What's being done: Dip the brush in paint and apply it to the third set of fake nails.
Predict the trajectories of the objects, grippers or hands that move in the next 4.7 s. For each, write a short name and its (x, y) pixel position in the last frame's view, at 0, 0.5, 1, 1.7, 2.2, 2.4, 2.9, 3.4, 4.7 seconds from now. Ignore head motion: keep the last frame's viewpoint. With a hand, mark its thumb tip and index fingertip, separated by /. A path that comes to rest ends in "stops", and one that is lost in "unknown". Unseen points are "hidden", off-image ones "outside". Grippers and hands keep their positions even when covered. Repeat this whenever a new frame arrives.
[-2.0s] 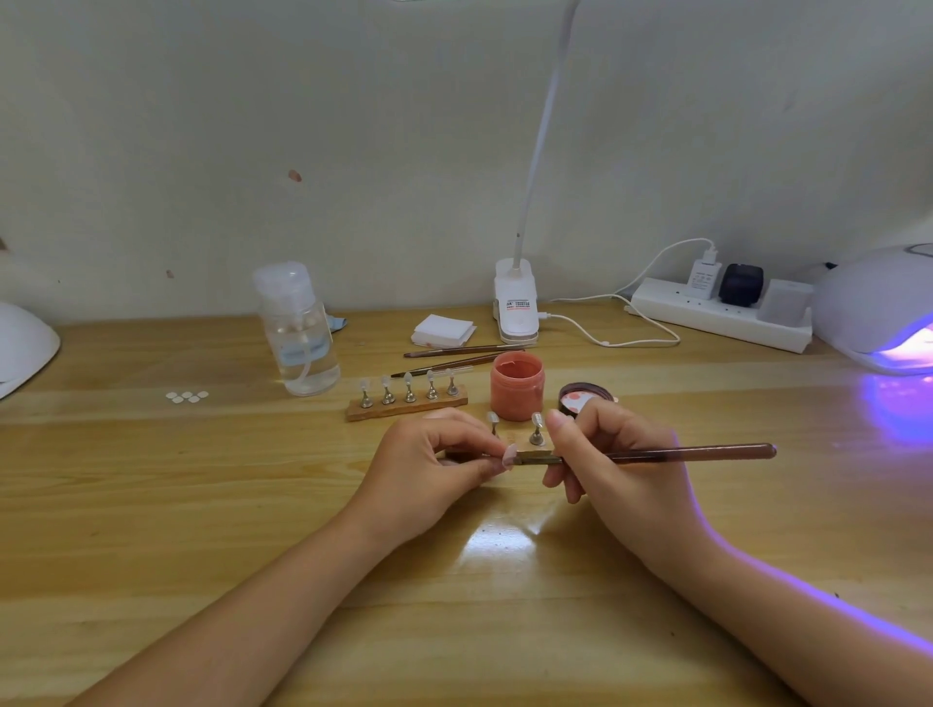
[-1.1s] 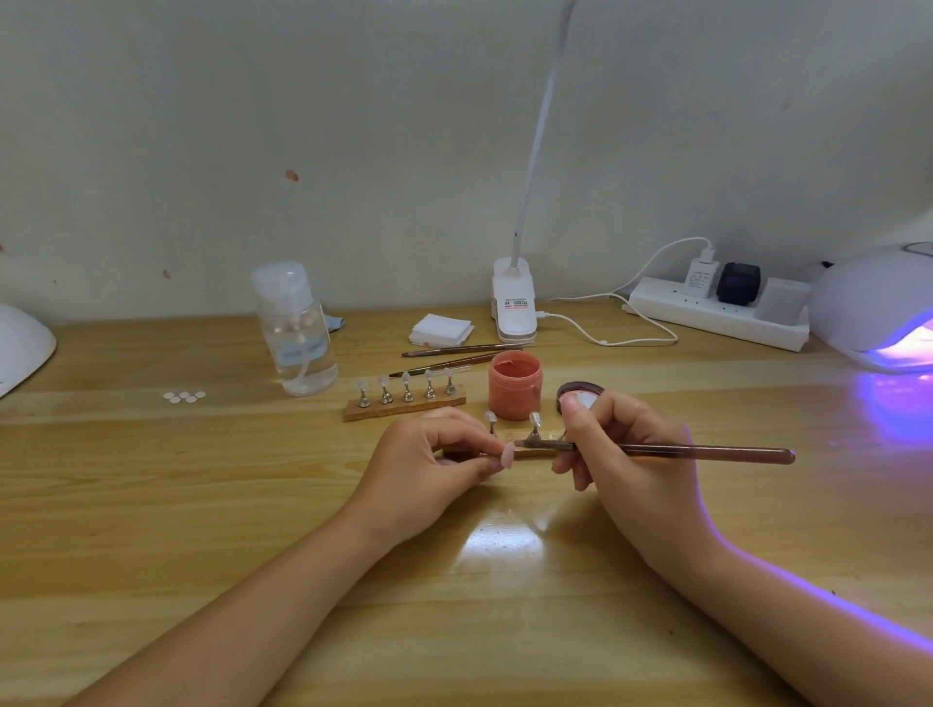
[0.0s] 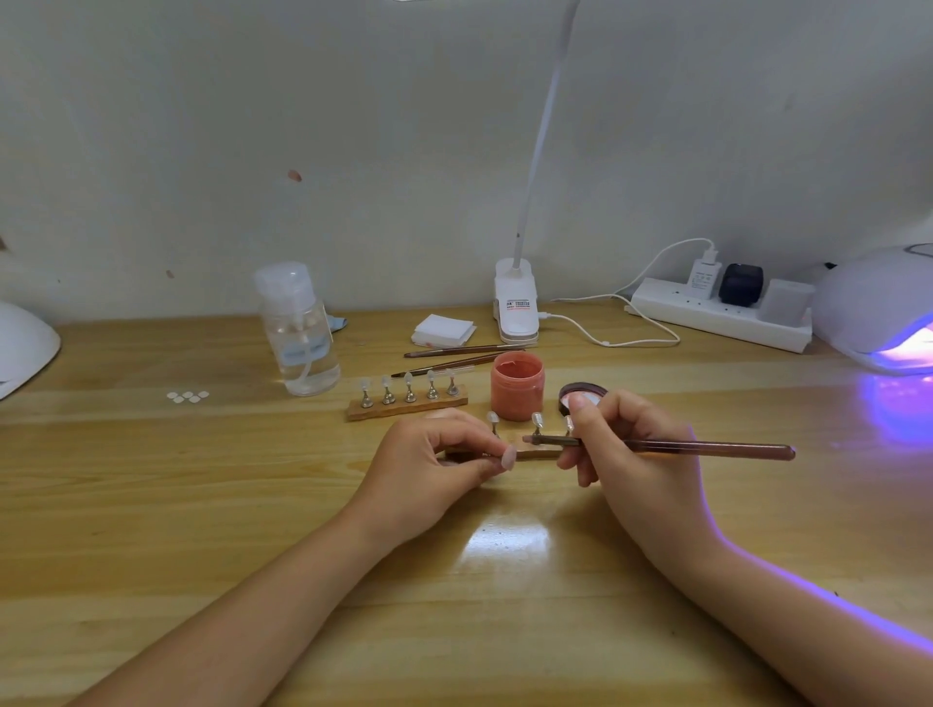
brown nail brush: (659, 446) (653, 455) (649, 459) (661, 444) (678, 436) stops
fake nail on metal peg: (507, 458) (508, 455) (506, 454) (505, 449) (486, 411) (476, 406) (470, 415) (469, 422) (462, 427)
left hand: (513, 468)/(522, 454) (518, 462)/(521, 454) (516, 460)/(521, 454) (517, 458)/(524, 449) (494, 420)/(501, 411) (486, 416)/(481, 404) (481, 419)/(480, 415) (480, 424)/(480, 421) (473, 437)/(476, 429)
right hand: (569, 396)/(582, 449) (560, 406)/(571, 461) (556, 411)/(570, 463) (570, 395)/(583, 447) (594, 381)/(603, 427) stops

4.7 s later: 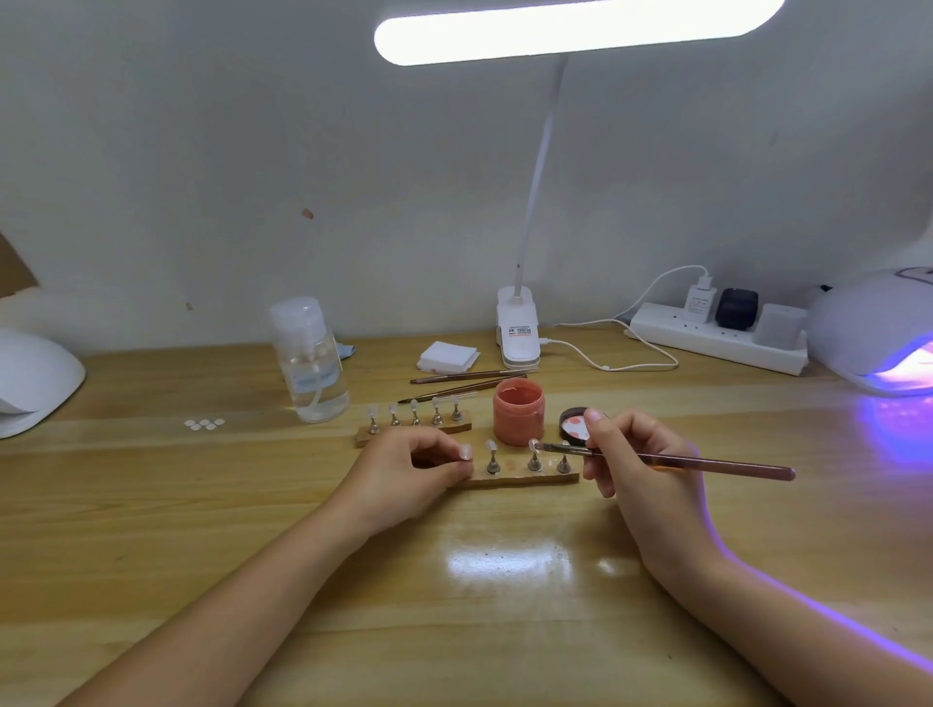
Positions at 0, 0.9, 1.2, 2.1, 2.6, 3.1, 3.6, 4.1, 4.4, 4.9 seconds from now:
brown nail brush: (663, 459) (662, 460) (662, 460) (590, 324) (544, 344) (571, 327) (598, 328) (648, 338) (653, 480) (648, 510)
fake nail on metal peg: (493, 453) (493, 453) (497, 453) (517, 496) (510, 490) (510, 493) (511, 488) stops
left hand: (476, 463)/(479, 455) (508, 462)/(499, 454) (507, 457)/(507, 457) (524, 509)/(535, 506) (524, 505)/(526, 505) (523, 501)/(533, 503) (516, 496)/(525, 501) (515, 493)/(526, 490) (508, 493)/(529, 477) (508, 492)/(523, 473)
right hand: (585, 408)/(594, 456) (583, 410)/(595, 459) (584, 409)/(594, 457) (518, 319)/(559, 343) (486, 356)/(526, 373) (516, 313)/(555, 349) (545, 320)/(578, 351) (591, 303)/(608, 342) (566, 411)/(560, 450) (560, 445)/(554, 494)

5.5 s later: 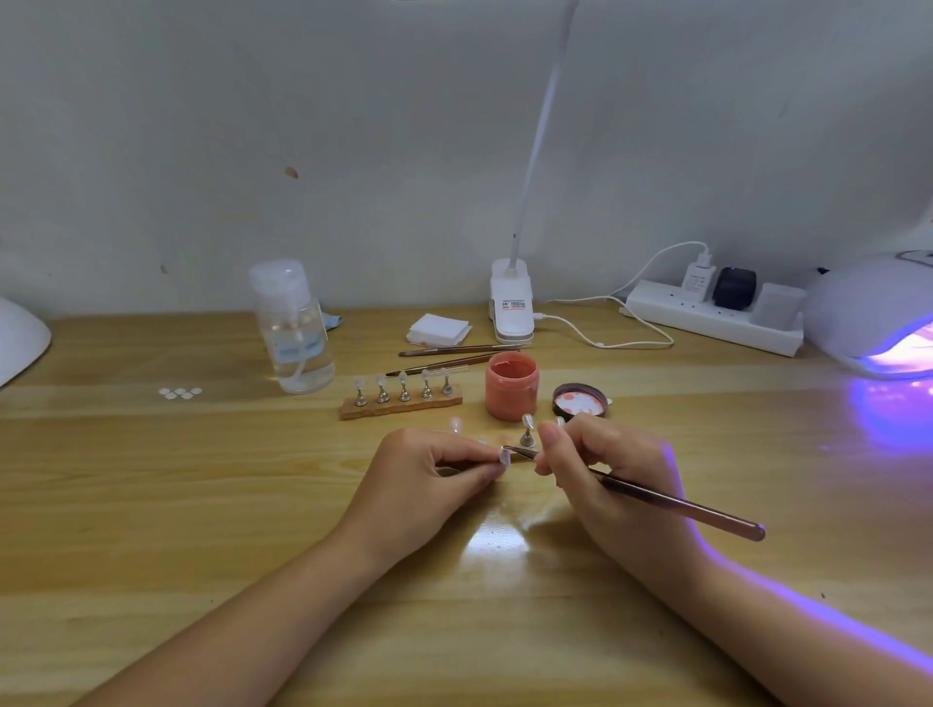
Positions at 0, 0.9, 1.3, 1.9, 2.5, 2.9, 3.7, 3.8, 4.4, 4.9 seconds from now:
brown nail brush: (634, 490) (642, 496) (630, 490) (636, 493) (649, 489) (632, 491) (672, 474) (678, 466) (651, 508) (649, 512)
left hand: (499, 468)/(518, 449) (498, 465)/(512, 447) (497, 465)/(511, 449) (496, 468)/(512, 451) (497, 469)/(518, 458) (496, 471)/(516, 458) (505, 476)/(525, 468) (513, 475)/(521, 465) (503, 466)/(506, 465) (507, 467)/(508, 466)
right hand: (546, 421)/(547, 465) (550, 428)/(550, 480) (544, 421)/(541, 469) (550, 423)/(545, 475) (562, 425)/(559, 487) (544, 424)/(541, 472) (592, 414)/(573, 478) (606, 406)/(580, 468) (556, 430)/(551, 475) (550, 435)/(545, 487)

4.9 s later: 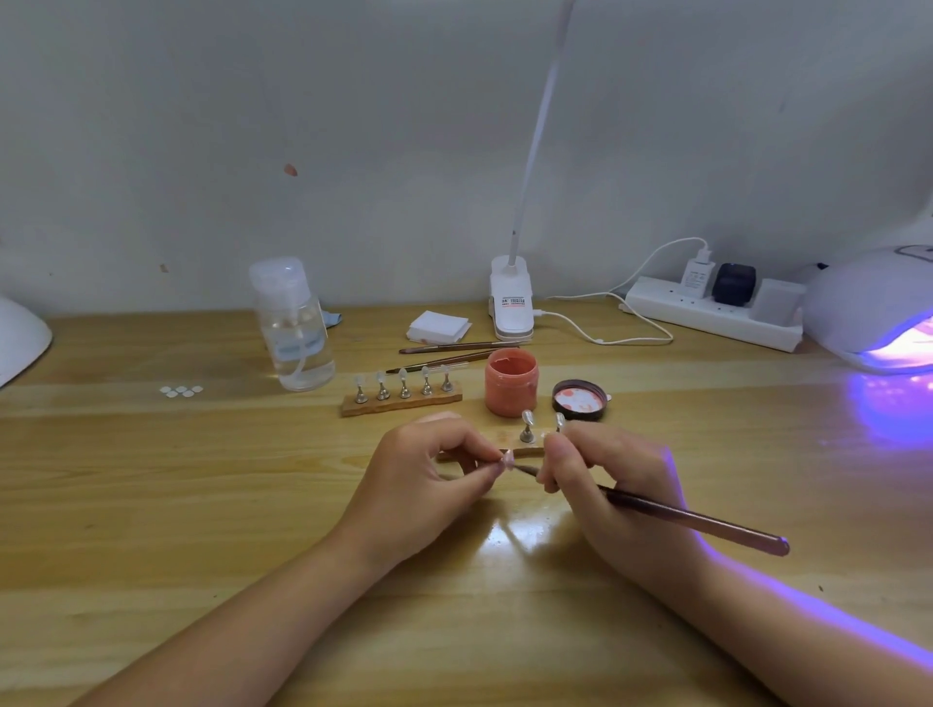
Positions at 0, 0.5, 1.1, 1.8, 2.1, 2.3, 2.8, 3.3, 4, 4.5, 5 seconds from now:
brown nail brush: (649, 506) (650, 505) (658, 502) (648, 483) (672, 477) (666, 486) (667, 492) (672, 486) (673, 474) (678, 421) (587, 295)
right hand: (550, 431)/(545, 482) (555, 429)/(547, 481) (560, 427)/(550, 486) (564, 414)/(550, 471) (592, 404)/(566, 461) (585, 409)/(561, 459) (575, 417)/(559, 478) (583, 415)/(564, 483) (595, 403)/(575, 465) (597, 361)/(590, 402) (519, 281)/(557, 319)

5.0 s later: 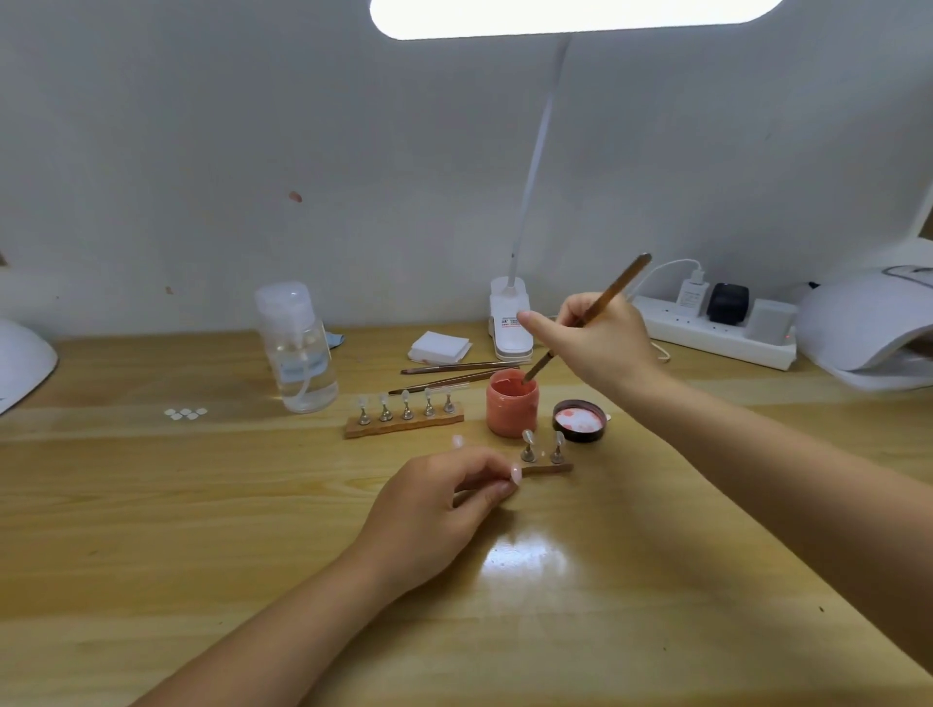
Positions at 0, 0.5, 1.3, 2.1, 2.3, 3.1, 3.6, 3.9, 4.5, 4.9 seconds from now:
brown nail brush: (585, 319) (534, 335) (593, 319) (605, 326) (613, 330) (651, 507) (650, 517) (628, 503) (659, 511) (657, 513)
right hand: (519, 305)/(556, 342) (488, 336)/(515, 362) (556, 301)/(571, 343) (567, 309)/(571, 340) (578, 312)/(582, 342) (580, 425)/(549, 474) (556, 442)/(552, 496) (548, 438)/(538, 481) (566, 439)/(553, 501) (565, 441)/(551, 502)

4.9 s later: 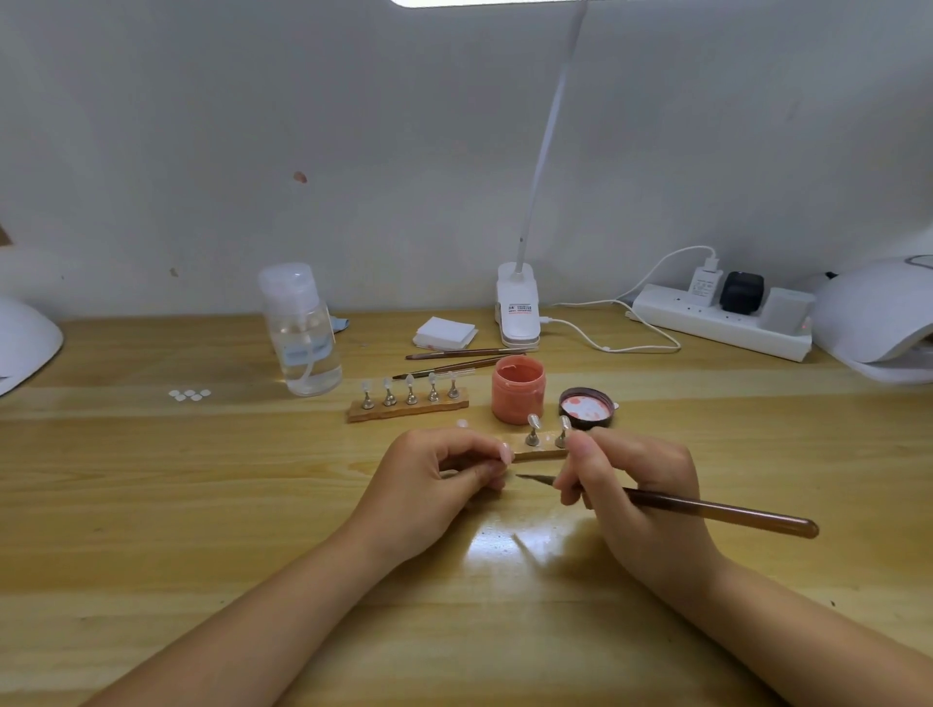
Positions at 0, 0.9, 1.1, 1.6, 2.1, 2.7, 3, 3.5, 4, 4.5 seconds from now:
brown nail brush: (666, 501) (664, 502) (630, 498) (632, 497) (670, 494) (662, 525) (657, 531) (658, 530) (667, 514) (684, 467)
fake nail on metal peg: (504, 453) (507, 451) (509, 454) (508, 454) (510, 462) (507, 454) (506, 453) (506, 453) (502, 452) (480, 414)
left hand: (502, 466)/(518, 461) (499, 461)/(527, 450) (500, 462)/(529, 448) (499, 462)/(526, 448) (515, 463)/(524, 458) (510, 461)/(513, 456) (506, 462)/(511, 456) (504, 460)/(510, 456) (506, 456)/(510, 454) (492, 417)/(488, 416)
right hand: (572, 427)/(556, 489) (572, 426)/(558, 483) (543, 431)/(538, 462) (545, 428)/(540, 464) (593, 412)/(567, 460) (566, 438)/(554, 480) (556, 443)/(545, 491) (558, 444)/(548, 493) (573, 429)/(556, 485) (610, 390)/(585, 437)

